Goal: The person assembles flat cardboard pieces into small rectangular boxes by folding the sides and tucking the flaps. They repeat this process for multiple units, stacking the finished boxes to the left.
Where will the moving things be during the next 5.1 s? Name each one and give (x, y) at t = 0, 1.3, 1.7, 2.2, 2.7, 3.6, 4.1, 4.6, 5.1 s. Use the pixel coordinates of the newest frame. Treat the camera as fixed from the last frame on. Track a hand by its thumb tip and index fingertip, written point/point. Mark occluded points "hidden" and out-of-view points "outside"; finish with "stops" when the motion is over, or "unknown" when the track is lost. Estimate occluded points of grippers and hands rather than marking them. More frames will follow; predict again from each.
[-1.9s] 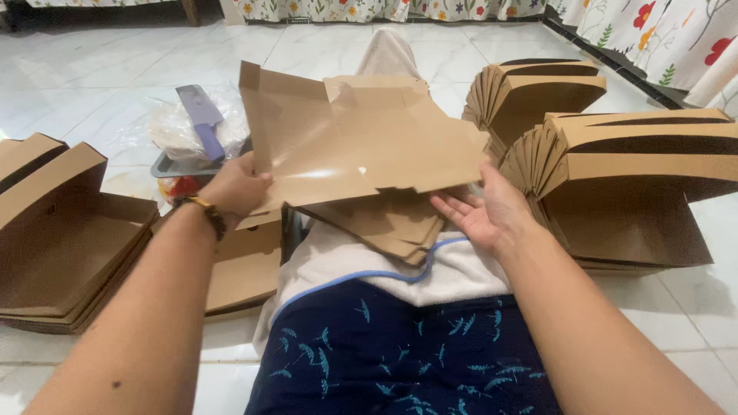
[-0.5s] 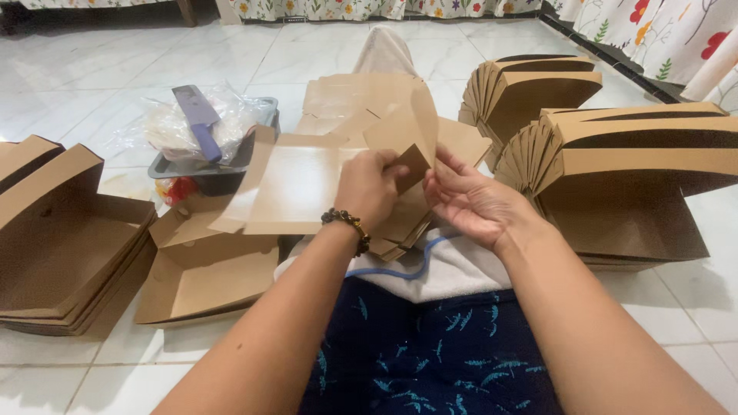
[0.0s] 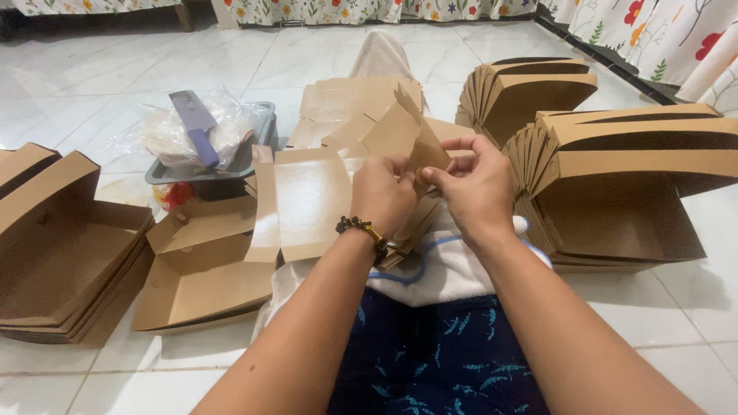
brown cardboard box with lid: (344, 179) (337, 183) (335, 186) (345, 181) (365, 152) (383, 133) (376, 148) (366, 163) (374, 128)
left hand: (410, 170)/(415, 164) (410, 155)/(404, 157) (405, 158)/(396, 158) (392, 184)/(397, 179) (382, 131)/(387, 131) (393, 130)/(392, 134) (392, 142)/(393, 158) (402, 152)/(412, 153) (415, 159)/(411, 142)
right hand: (426, 172)/(442, 148) (419, 172)/(435, 165) (429, 148)/(422, 136) (423, 159)/(428, 128) (404, 180)/(393, 174) (423, 140)/(417, 139) (431, 149)/(405, 191) (434, 154)/(416, 194) (433, 160)/(402, 181)

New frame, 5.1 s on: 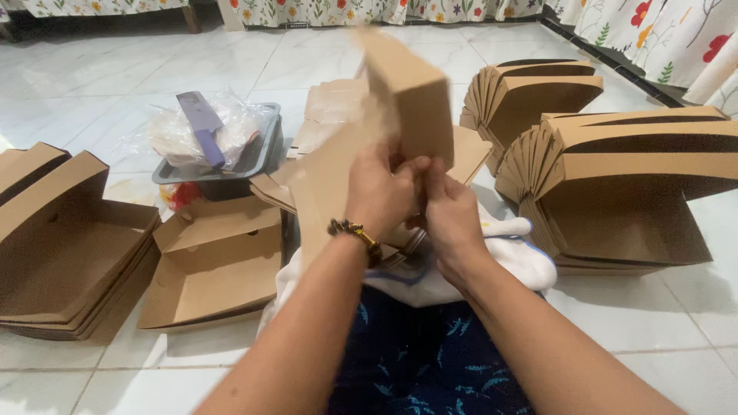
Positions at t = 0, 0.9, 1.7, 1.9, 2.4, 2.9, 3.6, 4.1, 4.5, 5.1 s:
brown cardboard box with lid: (378, 129) (379, 154) (385, 114) (368, 110) (337, 141) (359, 120) (371, 117) (388, 131) (388, 121) (385, 127)
left hand: (420, 160)/(415, 142) (274, 191)/(317, 197) (438, 188)/(435, 188) (423, 180)/(422, 184) (453, 134)/(421, 152) (425, 118)/(419, 119) (417, 136)/(418, 131) (425, 157)/(422, 150) (422, 146)/(421, 148) (408, 145)/(410, 150)
right hand: (437, 161)/(406, 181) (481, 206)/(477, 191) (468, 178)/(454, 182) (465, 178)/(453, 178) (428, 184)/(429, 165) (455, 168)/(453, 137) (434, 149)/(451, 157) (448, 149)/(473, 154) (445, 148)/(464, 141) (435, 163)/(428, 155)

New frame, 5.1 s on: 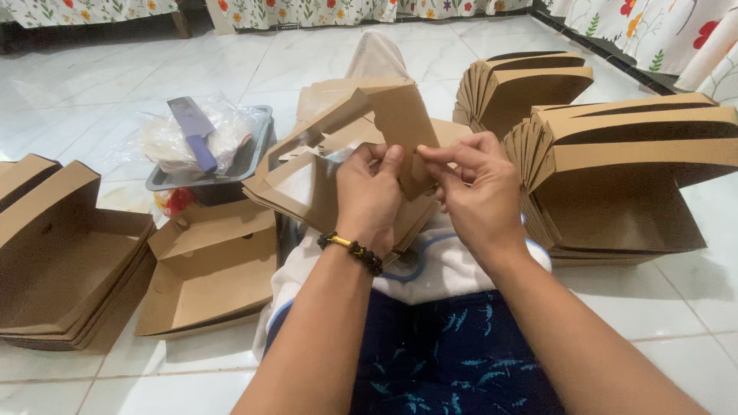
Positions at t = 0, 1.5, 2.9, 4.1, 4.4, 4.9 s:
brown cardboard box with lid: (375, 127) (437, 134) (375, 131) (399, 134) (387, 129) (381, 126)
left hand: (399, 144)/(402, 150) (418, 221)/(421, 215) (426, 168)/(417, 164) (425, 179)/(427, 170) (422, 182)/(428, 165) (428, 170)/(429, 158)
right hand: (426, 162)/(419, 154) (461, 157)/(439, 179) (441, 174)/(452, 163) (446, 169)/(443, 139) (450, 163)/(435, 175) (440, 161)/(430, 177)

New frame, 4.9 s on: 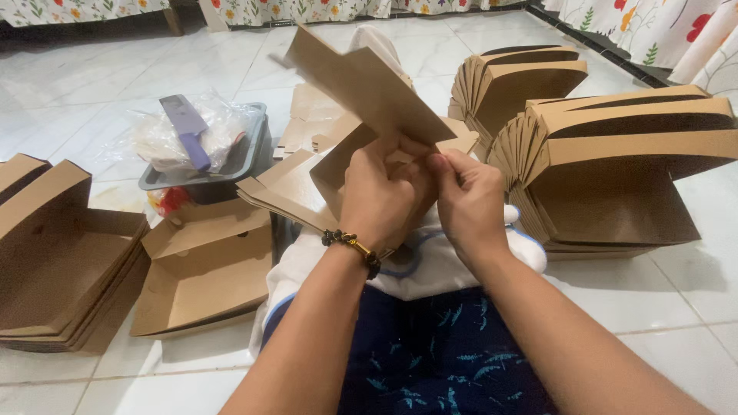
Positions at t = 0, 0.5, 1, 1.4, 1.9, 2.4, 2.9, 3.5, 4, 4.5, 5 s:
brown cardboard box with lid: (375, 121) (418, 124) (414, 141) (410, 184) (429, 237) (416, 258) (395, 153) (395, 131) (380, 121) (335, 127) (345, 127)
left hand: (422, 166)/(423, 153) (327, 137)/(303, 128) (329, 158)/(338, 181) (318, 137)/(276, 130) (327, 184)/(327, 162) (325, 212)/(339, 196) (261, 110)/(276, 122) (446, 144)/(441, 154) (439, 167)/(435, 148) (409, 144)/(406, 130) (413, 150)/(417, 145)
right hand: (434, 156)/(424, 172) (481, 161)/(457, 162) (463, 162)/(466, 162) (471, 178)/(466, 193) (488, 169)/(483, 164) (481, 212)/(454, 203) (517, 175)/(502, 162) (444, 191)/(440, 153) (456, 182)/(504, 122) (436, 158)/(436, 151) (435, 149)/(435, 155)

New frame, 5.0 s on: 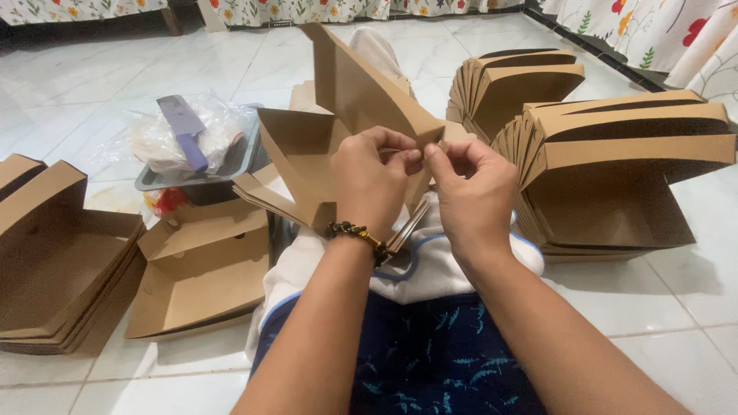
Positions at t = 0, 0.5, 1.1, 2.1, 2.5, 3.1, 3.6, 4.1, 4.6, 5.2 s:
brown cardboard box with lid: (340, 127) (328, 125) (310, 130) (354, 120) (375, 122) (359, 120) (355, 110) (373, 140) (363, 156) (353, 158)
left hand: (409, 149)/(412, 145) (407, 149)/(405, 148) (398, 145)/(400, 143) (424, 128)/(428, 129) (451, 126)/(453, 135) (454, 128)/(456, 140) (440, 126)/(424, 137) (336, 221)/(340, 212) (351, 210)/(362, 213) (421, 193)/(418, 198)
right hand: (431, 149)/(431, 155) (424, 147)/(426, 146) (418, 150)/(423, 147) (433, 133)/(431, 109) (437, 147)/(425, 138) (410, 175)/(412, 182) (404, 166)/(392, 162) (489, 113)/(441, 151) (466, 188)/(455, 194) (443, 200)/(437, 202)

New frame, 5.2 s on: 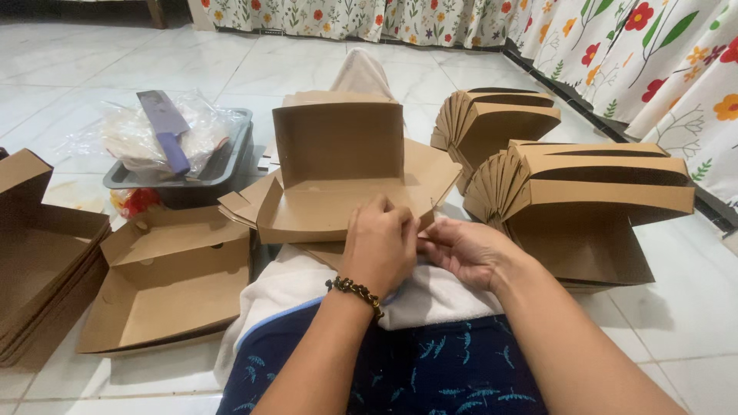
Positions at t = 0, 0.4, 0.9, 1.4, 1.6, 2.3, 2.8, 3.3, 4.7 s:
brown cardboard box with lid: (346, 179) (390, 142) (406, 141) (358, 120) (328, 152) (327, 139) (310, 117) (288, 179) (358, 205)
left hand: (413, 221)/(409, 225) (404, 199)/(399, 202) (389, 200)/(386, 200) (390, 206)/(384, 212) (392, 210)/(387, 211) (391, 205)/(396, 202) (406, 176)/(401, 164) (396, 137)/(382, 137) (295, 180)/(308, 155)
right hand: (430, 227)/(424, 229) (443, 201)/(437, 200) (413, 208)/(411, 211) (404, 212)/(402, 214) (406, 211)/(408, 212) (411, 207)/(412, 201) (398, 174)/(409, 167) (424, 141)/(416, 149) (416, 158)/(426, 144)

